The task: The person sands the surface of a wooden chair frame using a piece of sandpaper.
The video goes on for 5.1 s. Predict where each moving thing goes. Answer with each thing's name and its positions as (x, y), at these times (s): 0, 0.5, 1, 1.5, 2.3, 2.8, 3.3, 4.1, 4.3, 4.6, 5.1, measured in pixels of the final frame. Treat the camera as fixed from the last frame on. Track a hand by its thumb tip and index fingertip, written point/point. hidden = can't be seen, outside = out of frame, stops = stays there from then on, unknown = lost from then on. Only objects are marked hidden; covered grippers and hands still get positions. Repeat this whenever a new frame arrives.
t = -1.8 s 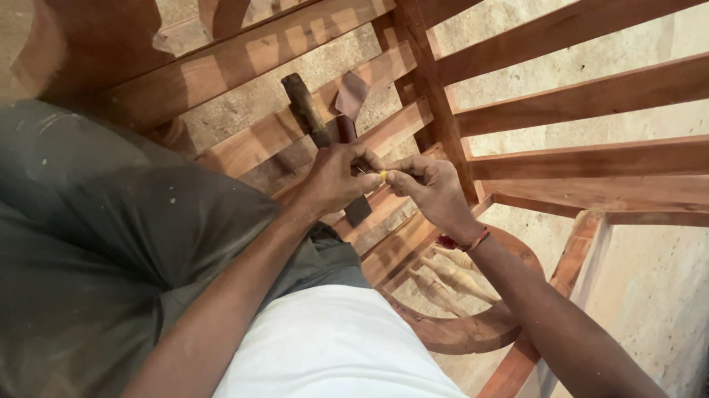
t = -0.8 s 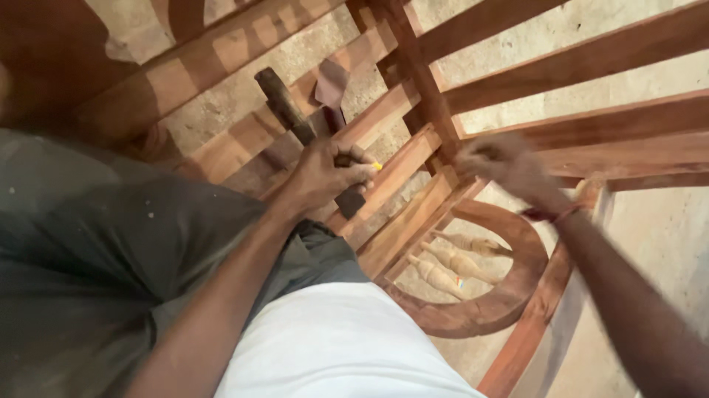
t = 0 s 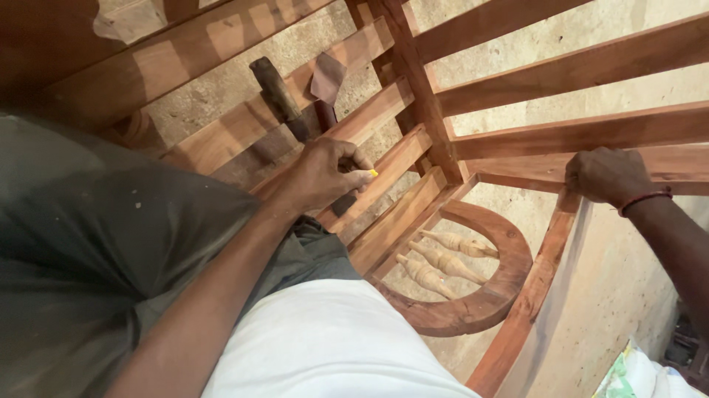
left hand: (371, 176)/(368, 174) (370, 178)/(367, 176) (367, 182)/(362, 177) (363, 186)/(360, 177) (362, 185)/(353, 176) (363, 187)/(358, 179) (365, 188)/(358, 181) (366, 186)/(359, 179) (366, 187)/(358, 177) (363, 183)/(359, 178) (370, 172)/(366, 166)
right hand: (573, 178)/(574, 181) (589, 187)/(569, 190) (576, 188)/(574, 190) (568, 181)/(568, 181) (592, 212)/(570, 181) (592, 193)/(576, 177) (591, 191)/(578, 183) (593, 196)/(571, 178) (592, 194)/(575, 174) (559, 191)/(558, 170) (382, 168)/(375, 172)

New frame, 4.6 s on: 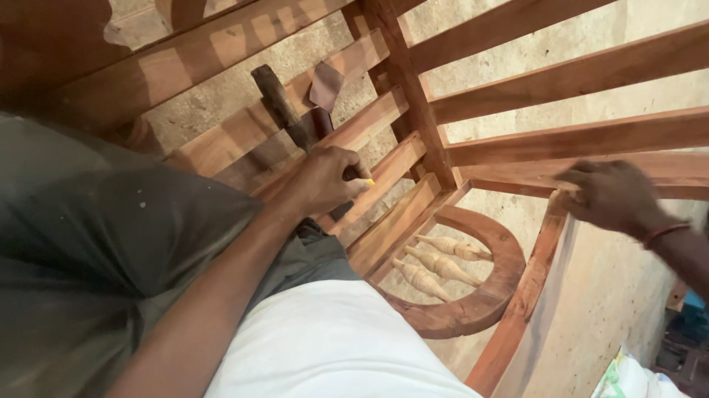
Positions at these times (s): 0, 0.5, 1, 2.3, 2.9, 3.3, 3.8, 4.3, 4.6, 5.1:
right hand: (558, 198)/(557, 178) (386, 172)/(378, 176) (386, 170)/(383, 186) (559, 192)/(565, 194) (559, 192)/(563, 189) (556, 198)/(557, 176) (566, 206)/(585, 189) (570, 195)/(582, 187) (572, 190)/(587, 186) (569, 197)/(586, 195)

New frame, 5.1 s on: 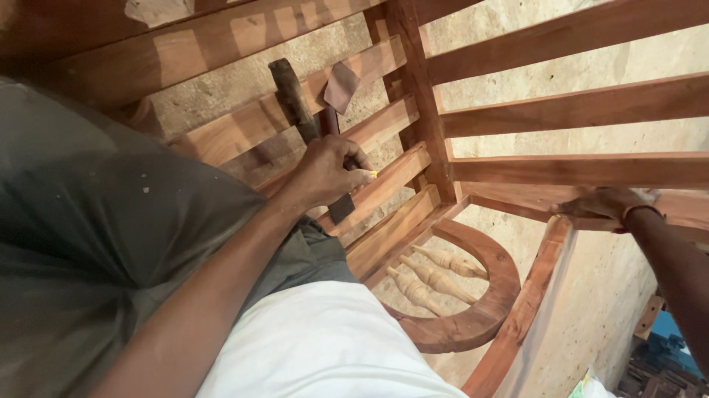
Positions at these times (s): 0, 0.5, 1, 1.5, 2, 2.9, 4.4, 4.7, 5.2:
left hand: (368, 177)/(364, 174) (373, 177)/(368, 174) (371, 176)/(365, 172) (370, 177)/(366, 172) (380, 173)/(374, 170) (376, 177)/(377, 168) stops
right hand: (562, 207)/(578, 206) (563, 215)/(574, 192) (574, 217)/(566, 206) (577, 223)/(559, 211) (535, 186)/(542, 176) (388, 174)/(381, 181) (568, 207)/(570, 203) (566, 205)/(571, 202) (577, 213)/(562, 216)

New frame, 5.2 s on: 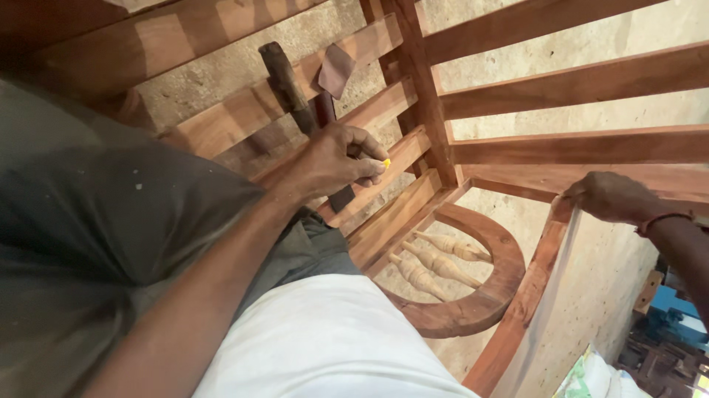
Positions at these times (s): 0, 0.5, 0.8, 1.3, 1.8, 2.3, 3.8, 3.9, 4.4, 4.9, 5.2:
small piece of yellow wax filler: (387, 164) (387, 169) (382, 169) (380, 135) outside hidden (340, 108) (340, 107) (359, 100) (381, 91) (434, 62)
left hand: (381, 166)/(379, 160) (379, 174)/(380, 169) (379, 172)/(378, 168) (374, 139)/(374, 128) outside outside (341, 112)/(336, 104) (342, 113)/(335, 102) (332, 113)/(324, 101) (380, 95)/(379, 89) (432, 65)/(429, 56)
right hand: (580, 199)/(565, 203) (551, 220)/(550, 220) (558, 214)/(565, 213) (549, 213)/(553, 213) (543, 218)/(546, 213) (561, 201)/(566, 193) (582, 234)/(562, 200) (586, 227)/(563, 200) (623, 191)/(583, 171) (461, 82)/(448, 56) (451, 78)/(428, 73)

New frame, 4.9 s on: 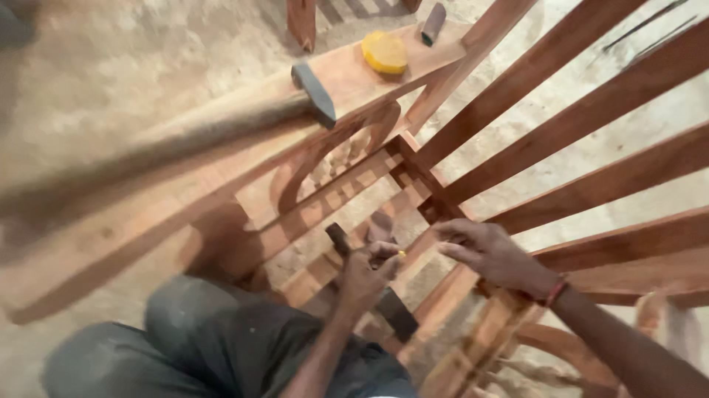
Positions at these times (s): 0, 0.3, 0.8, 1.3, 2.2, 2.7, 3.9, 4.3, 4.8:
small piece of yellow wax filler: (401, 254) (422, 239) (462, 237) (492, 220) hidden hidden hidden hidden hidden
left hand: (399, 257)/(400, 253) (421, 241)/(421, 235) (459, 238)/(459, 232) (497, 220)/(493, 218) (459, 121)/(466, 107) (453, 118)/(463, 102) (454, 119)/(457, 109) (459, 118)/(462, 103) (466, 109)/(472, 97)
right hand: (442, 248)/(436, 231) (431, 248)/(420, 245) (471, 240)/(462, 249) (498, 225)/(480, 232) (492, 223)/(481, 233) (476, 224)/(466, 227) (466, 109)/(463, 110) (448, 128)/(473, 101) (445, 127)/(467, 99)

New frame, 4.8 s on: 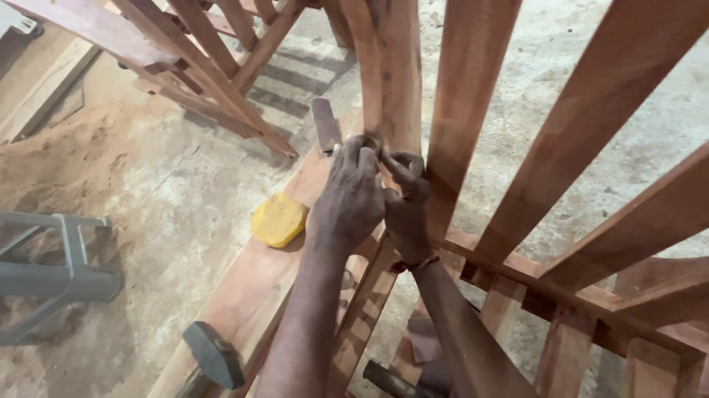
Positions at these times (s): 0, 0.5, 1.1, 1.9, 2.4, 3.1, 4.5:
rolled piece of brown sandpaper: (326, 125) (326, 125) (326, 125) (326, 125) (326, 125) (310, 118) hidden
left hand: (377, 179)/(376, 158) (373, 177)/(371, 160) (369, 167)/(365, 156) (373, 169)/(367, 157) (368, 171)/(365, 159) (368, 183)/(364, 171) (371, 172)/(364, 161)
right hand: (384, 188)/(380, 150) (380, 180)/(376, 155) (403, 192)/(394, 181) (394, 157)/(386, 159) (406, 151)/(393, 158) (306, 132)/(312, 127) (394, 162)/(384, 157)

